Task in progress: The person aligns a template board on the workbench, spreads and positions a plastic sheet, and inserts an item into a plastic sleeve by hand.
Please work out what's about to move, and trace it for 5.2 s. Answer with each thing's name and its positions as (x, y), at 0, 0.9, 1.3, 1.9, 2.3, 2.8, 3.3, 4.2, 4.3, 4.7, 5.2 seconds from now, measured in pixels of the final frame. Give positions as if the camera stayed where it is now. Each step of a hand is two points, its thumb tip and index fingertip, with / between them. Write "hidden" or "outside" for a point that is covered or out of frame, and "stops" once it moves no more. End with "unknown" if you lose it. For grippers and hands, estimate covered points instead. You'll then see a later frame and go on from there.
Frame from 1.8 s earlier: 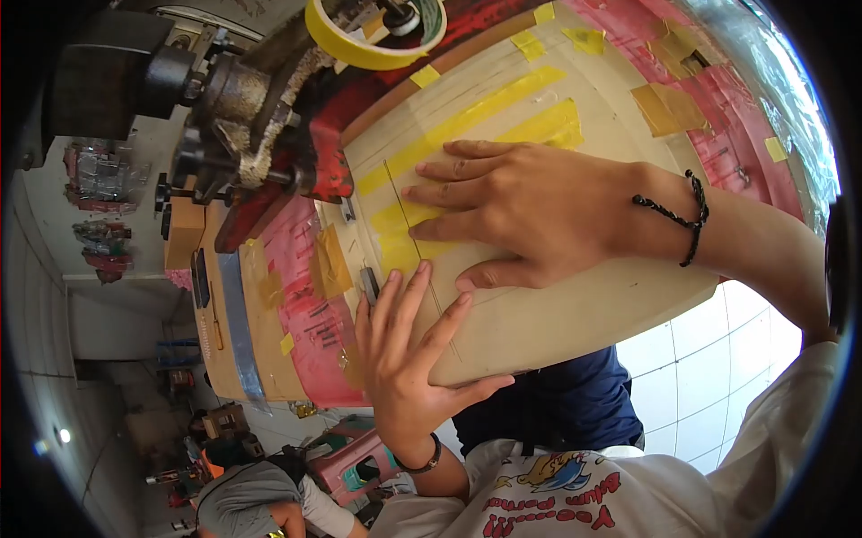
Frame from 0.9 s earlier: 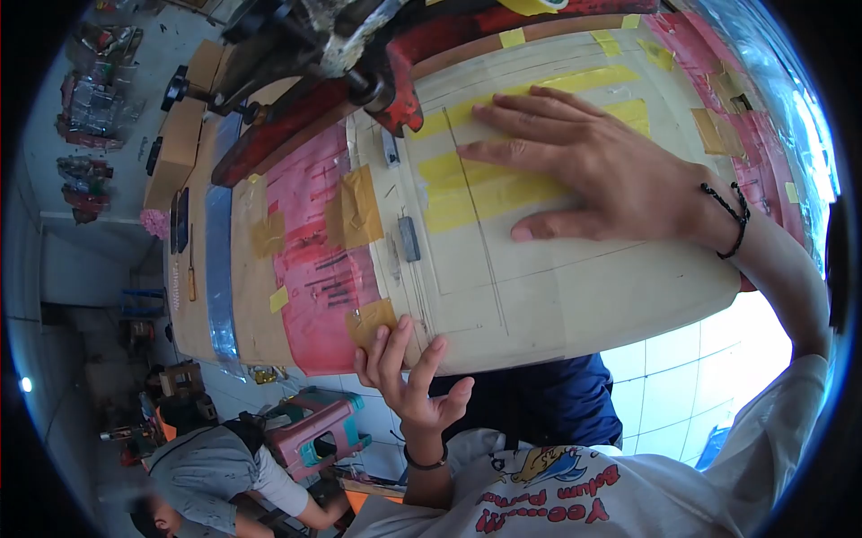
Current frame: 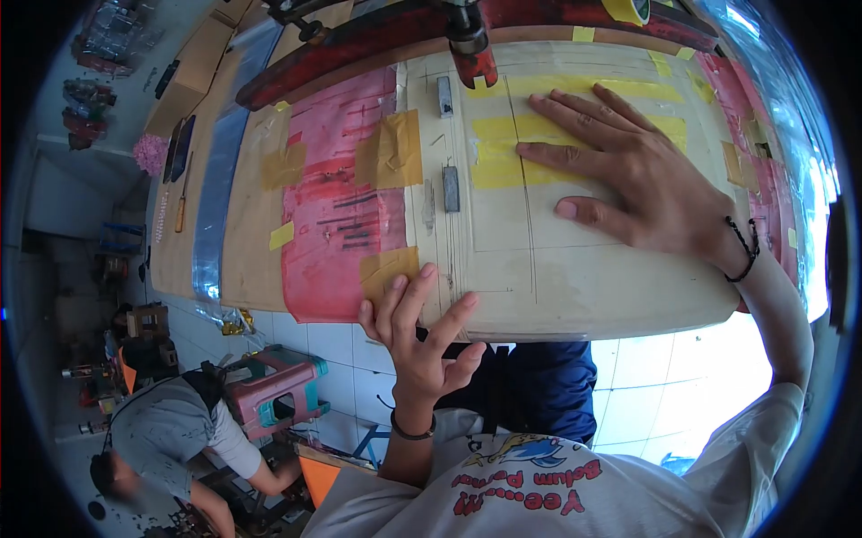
long clear plastic sleeve: (545, 208) (561, 213) (561, 203) (541, 194) (542, 196) (547, 194) (555, 191) (557, 200) (557, 198) (552, 199) (546, 195)
left hand: (483, 345)/(468, 297) (489, 372)/(470, 307) (487, 377)/(468, 310) (491, 365)/(470, 309) (490, 367)/(473, 312) (489, 362)/(466, 308) (488, 358)/(462, 307) (479, 365)/(452, 306) (478, 363)/(450, 304) (484, 361)/(464, 304) (486, 349)/(467, 301)
right hand: (564, 204)/(534, 144) (570, 196)/(552, 145) (572, 190)/(557, 143) (572, 199)/(551, 147) (572, 196)/(552, 150) (571, 195)/(551, 154) (574, 197)/(552, 155) (571, 195)/(553, 151) (571, 195)/(553, 151) (571, 190)/(550, 138) (573, 185)/(549, 134)

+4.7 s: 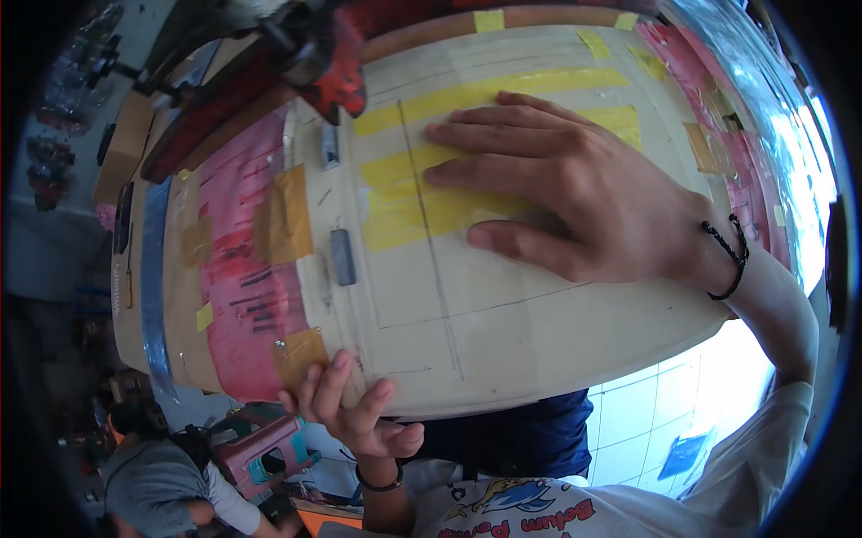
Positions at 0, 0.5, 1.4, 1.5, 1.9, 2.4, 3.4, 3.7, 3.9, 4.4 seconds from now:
long clear plastic sleeve: (465, 249) (457, 243) (469, 245) (470, 247) (465, 249) (466, 245) (461, 239) (459, 237) (451, 231) (440, 236)
left hand: (423, 434)/(389, 377) (422, 422)/(393, 372) (412, 429)/(385, 376) (410, 430)/(384, 375) (415, 439)/(387, 378) (418, 438)/(385, 374) (422, 430)/(391, 376) (424, 425)/(396, 376) (428, 423)/(404, 377) (432, 422)/(418, 378)
right hand: (489, 232)/(453, 169) (491, 224)/(450, 164) (495, 219)/(470, 174) (494, 217)/(472, 173) (494, 215)/(468, 173) (493, 217)/(465, 169) (506, 219)/(476, 187) (505, 218)/(477, 188) (499, 215)/(473, 187) (489, 221)/(465, 192)

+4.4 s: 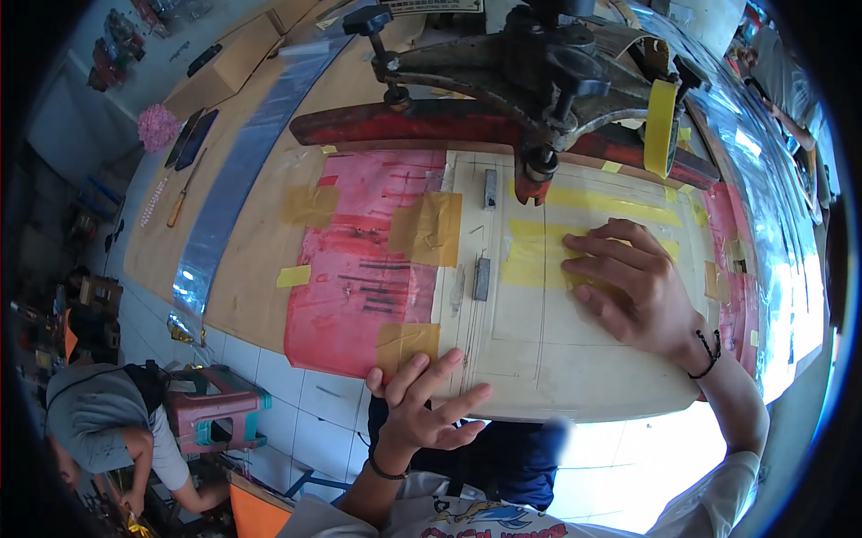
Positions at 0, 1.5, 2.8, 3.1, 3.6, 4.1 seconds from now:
left hand: (486, 424)/(486, 387) (481, 415)/(480, 385) (463, 430)/(453, 397) (462, 427)/(448, 394) stops
right hand: (587, 290)/(580, 268) (589, 288)/(581, 269) (581, 449)/(556, 461) (460, 434)/(467, 437) (443, 432)/(455, 429) (449, 435)/(460, 433)

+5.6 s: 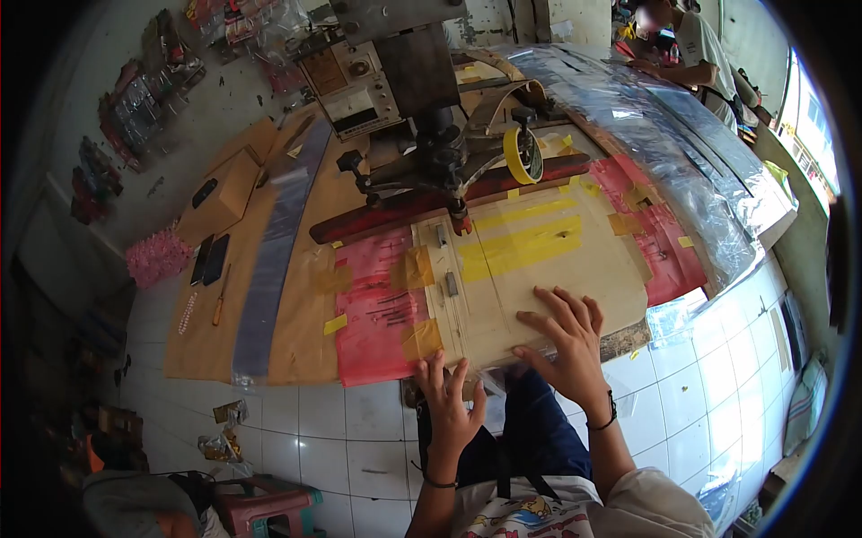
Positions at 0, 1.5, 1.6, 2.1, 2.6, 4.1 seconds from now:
long clear plastic sleeve: (500, 280) (494, 286) (495, 287) (501, 298) (520, 294) (631, 193)
left hand: (480, 386)/(463, 360) (493, 336)/(482, 300) (494, 337)/(485, 304) (494, 336)/(488, 305) (540, 301)/(525, 262) outside
right hand: (520, 353)/(525, 319) (518, 348)/(522, 306) (521, 360)/(531, 321) (524, 386)/(523, 384) (574, 407)/(571, 408) (658, 405)/(660, 396)

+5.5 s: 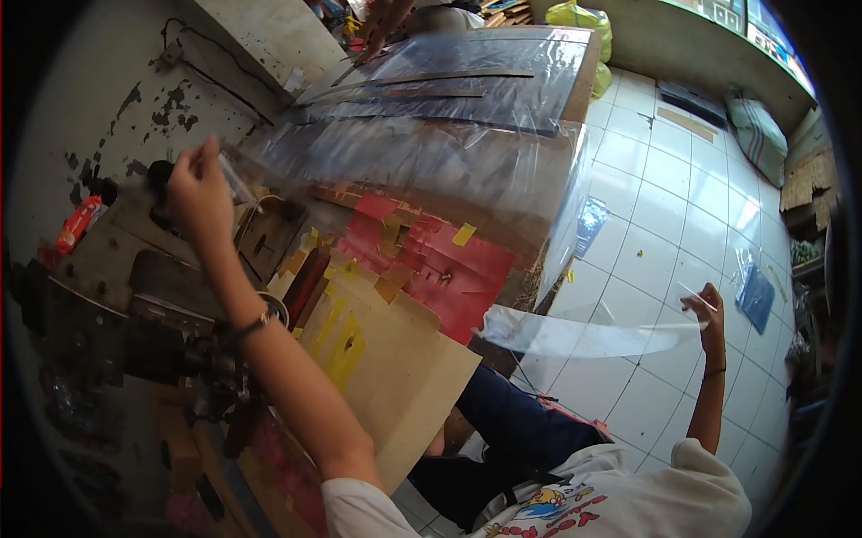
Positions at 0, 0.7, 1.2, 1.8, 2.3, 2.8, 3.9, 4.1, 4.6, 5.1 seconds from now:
long clear plastic sleeve: (471, 269) (441, 139) (447, 177) (435, 186) (435, 186) (364, 189) (315, 184) (297, 222) (283, 246) (189, 421)
left hand: (210, 137)/(206, 149) (246, 94)/(246, 105) (365, 116)/(331, 119) (402, 112)/(370, 98) (557, 311)/(544, 265) (363, 529)/(363, 511) (279, 522)/(275, 521) (278, 521)/(274, 521) outside outside
right hand: (694, 300)/(701, 302) (771, 231)/(765, 241) (686, 221)/(677, 225) (678, 227)/(673, 220) (623, 253)/(634, 231) (413, 194)/(410, 163) (356, 165)/(361, 148) (348, 194)/(352, 176) (345, 194)/(352, 185) (292, 210)/(299, 206)

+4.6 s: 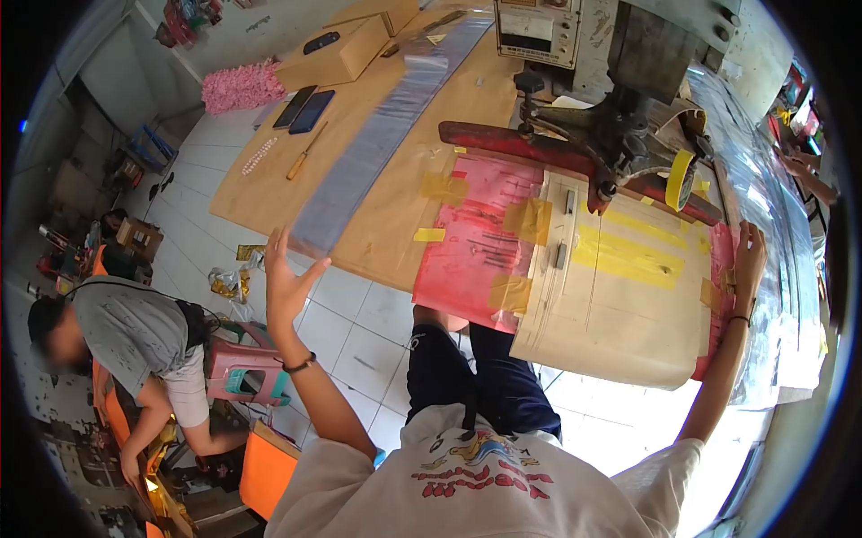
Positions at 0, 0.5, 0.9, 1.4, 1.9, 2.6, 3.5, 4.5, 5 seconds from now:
long clear plastic sleeve: (757, 222) (753, 243) stops
left hand: (322, 256)/(294, 225) (312, 247)/(311, 238) (323, 246)/(319, 245) (306, 260)/(309, 254) (325, 244)/(328, 230) (312, 258)/(314, 244) (320, 244)/(320, 239) (324, 267)/(324, 254) (334, 274)/(334, 252)
right hand: (746, 225)/(746, 223) (780, 235)/(773, 227) (482, 419)/(467, 410) (438, 379)/(436, 375) (439, 392)/(439, 386) stops

